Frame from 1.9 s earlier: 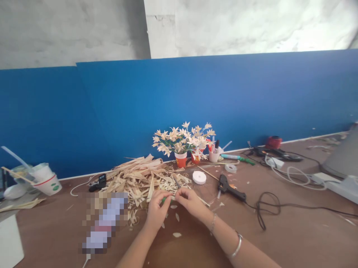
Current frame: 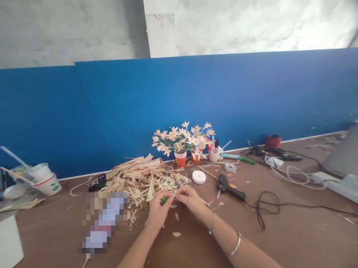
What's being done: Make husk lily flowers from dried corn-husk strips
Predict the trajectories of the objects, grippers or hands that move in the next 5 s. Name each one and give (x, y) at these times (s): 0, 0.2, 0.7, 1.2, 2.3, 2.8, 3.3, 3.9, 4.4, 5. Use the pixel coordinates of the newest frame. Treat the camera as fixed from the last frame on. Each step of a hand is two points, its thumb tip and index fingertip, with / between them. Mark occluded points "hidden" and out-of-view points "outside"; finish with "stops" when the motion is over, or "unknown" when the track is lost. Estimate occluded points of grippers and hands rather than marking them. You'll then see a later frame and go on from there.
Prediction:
small corn-husk petal: (174, 196) (174, 196) (180, 189) (173, 197) (174, 206) (174, 206) (174, 206) (174, 206) (174, 206) hidden
small corn-husk petal: (177, 216) (177, 216) (177, 216) (177, 216) (177, 216) (177, 216) (177, 216) (178, 216) (174, 197) (173, 198)
left hand: (172, 196)/(172, 200) (172, 196)/(172, 199) (170, 195)/(170, 198) (170, 199)/(172, 203) (162, 199)/(165, 203) (162, 193)/(163, 197) (163, 196)/(165, 197) (164, 197)/(168, 198) (171, 200)/(174, 202) (170, 201)/(172, 204)
right hand: (175, 196)/(177, 199) (176, 197)/(177, 199) (182, 191)/(181, 191) (178, 199)/(176, 203) (180, 195)/(179, 198) (179, 202)/(177, 205) (181, 204)/(177, 204) (180, 216)/(177, 217) (174, 197)/(177, 198) (177, 199)/(176, 203)

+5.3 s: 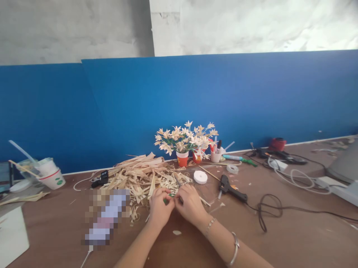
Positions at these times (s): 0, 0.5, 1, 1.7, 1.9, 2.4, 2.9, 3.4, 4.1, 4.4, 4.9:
small corn-husk petal: (174, 197) (173, 195) (175, 198) (174, 196) (178, 197) (174, 205) hidden hidden hidden hidden hidden
small corn-husk petal: (177, 232) (177, 232) (177, 232) (177, 232) (177, 232) (177, 232) (177, 232) (175, 216) (173, 201) stops
left hand: (170, 199)/(172, 204) (169, 195)/(172, 197) (172, 199)/(174, 203) (170, 198)/(172, 202) (163, 196)/(165, 200) (163, 215)/(167, 215) (155, 206)/(163, 210) (165, 206)/(172, 209) (169, 201)/(172, 204) (169, 199)/(171, 204) (169, 198)/(170, 204)
right hand: (178, 198)/(176, 201) (177, 196)/(174, 196) (179, 199)/(179, 202) (176, 196)/(176, 201) (180, 195)/(179, 199) (178, 203)/(179, 208) (177, 229)/(177, 226) (182, 217)/(178, 219) (179, 202)/(176, 200) (177, 199)/(176, 202) (174, 198)/(175, 203)

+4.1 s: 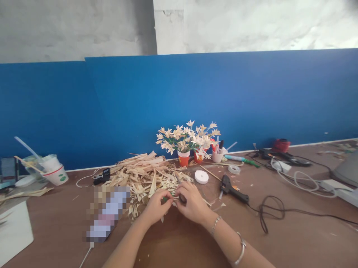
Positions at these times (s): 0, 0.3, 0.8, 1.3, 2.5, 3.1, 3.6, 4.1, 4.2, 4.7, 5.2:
right hand: (180, 201)/(176, 199) (178, 199)/(176, 201) (175, 197)/(175, 202) (177, 198)/(177, 201) (177, 199)/(176, 201) (178, 199)/(175, 202) (179, 200)/(177, 202) (178, 196)/(175, 191) (178, 196)/(176, 198) (179, 198)/(177, 201) (178, 197)/(176, 196)

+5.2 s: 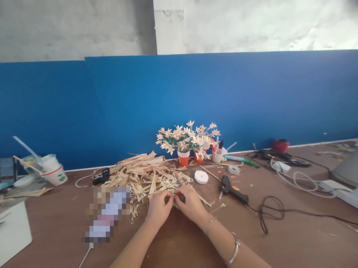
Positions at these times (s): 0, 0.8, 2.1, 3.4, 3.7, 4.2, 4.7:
small corn-husk petal: (174, 195) (174, 204) hidden hidden hidden hidden hidden
left hand: (171, 197)/(173, 201) (160, 187)/(159, 191) (169, 195)/(172, 199) (169, 197)/(171, 202) (165, 191)/(167, 196) (168, 201)/(172, 199) (158, 192)/(163, 188)
right hand: (178, 197)/(176, 197) (178, 203)/(175, 206) (175, 195)/(171, 197) (179, 196)/(177, 201) (181, 192)/(180, 198) (180, 202)/(178, 206) (187, 193)/(181, 194)

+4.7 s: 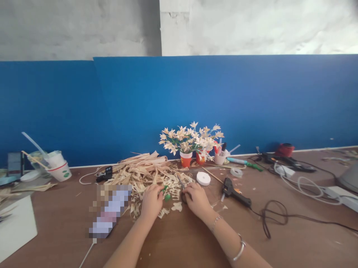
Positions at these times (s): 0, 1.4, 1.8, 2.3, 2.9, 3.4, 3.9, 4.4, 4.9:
long pale corn-husk strip: (156, 179) (167, 181) (178, 190) (178, 190) (177, 191) (176, 193) (191, 179) (180, 194) (178, 195)
left hand: (159, 192)/(165, 188) (162, 185)/(164, 186) (177, 192)/(176, 192) (178, 193)/(174, 195) (178, 195)/(175, 194) (177, 196)/(175, 200) (150, 179)/(148, 180) (180, 195)/(178, 198) (178, 192)/(180, 194)
right hand: (188, 194)/(183, 195) (183, 191)/(180, 192) (177, 193)/(177, 196) (178, 193)/(180, 198) (178, 194)/(179, 199) (179, 198)/(178, 203) (191, 181)/(192, 188) (175, 198)/(180, 204) (177, 200)/(181, 202)

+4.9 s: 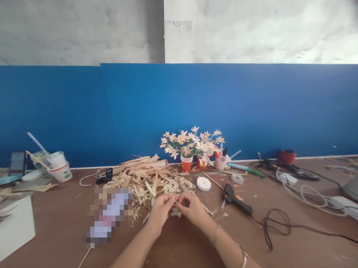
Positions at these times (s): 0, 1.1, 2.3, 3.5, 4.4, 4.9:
long pale corn-husk strip: (178, 200) (179, 202) (181, 206) (180, 208) (177, 204) (177, 204)
left hand: (178, 197)/(180, 199) (173, 193)/(170, 201) (181, 207)/(176, 207) (181, 204)/(179, 210) (177, 203)/(177, 208) (178, 202)/(177, 207)
right hand: (177, 205)/(180, 207) (182, 190)/(174, 211) (184, 190)/(186, 196) (178, 198)/(181, 204) stops

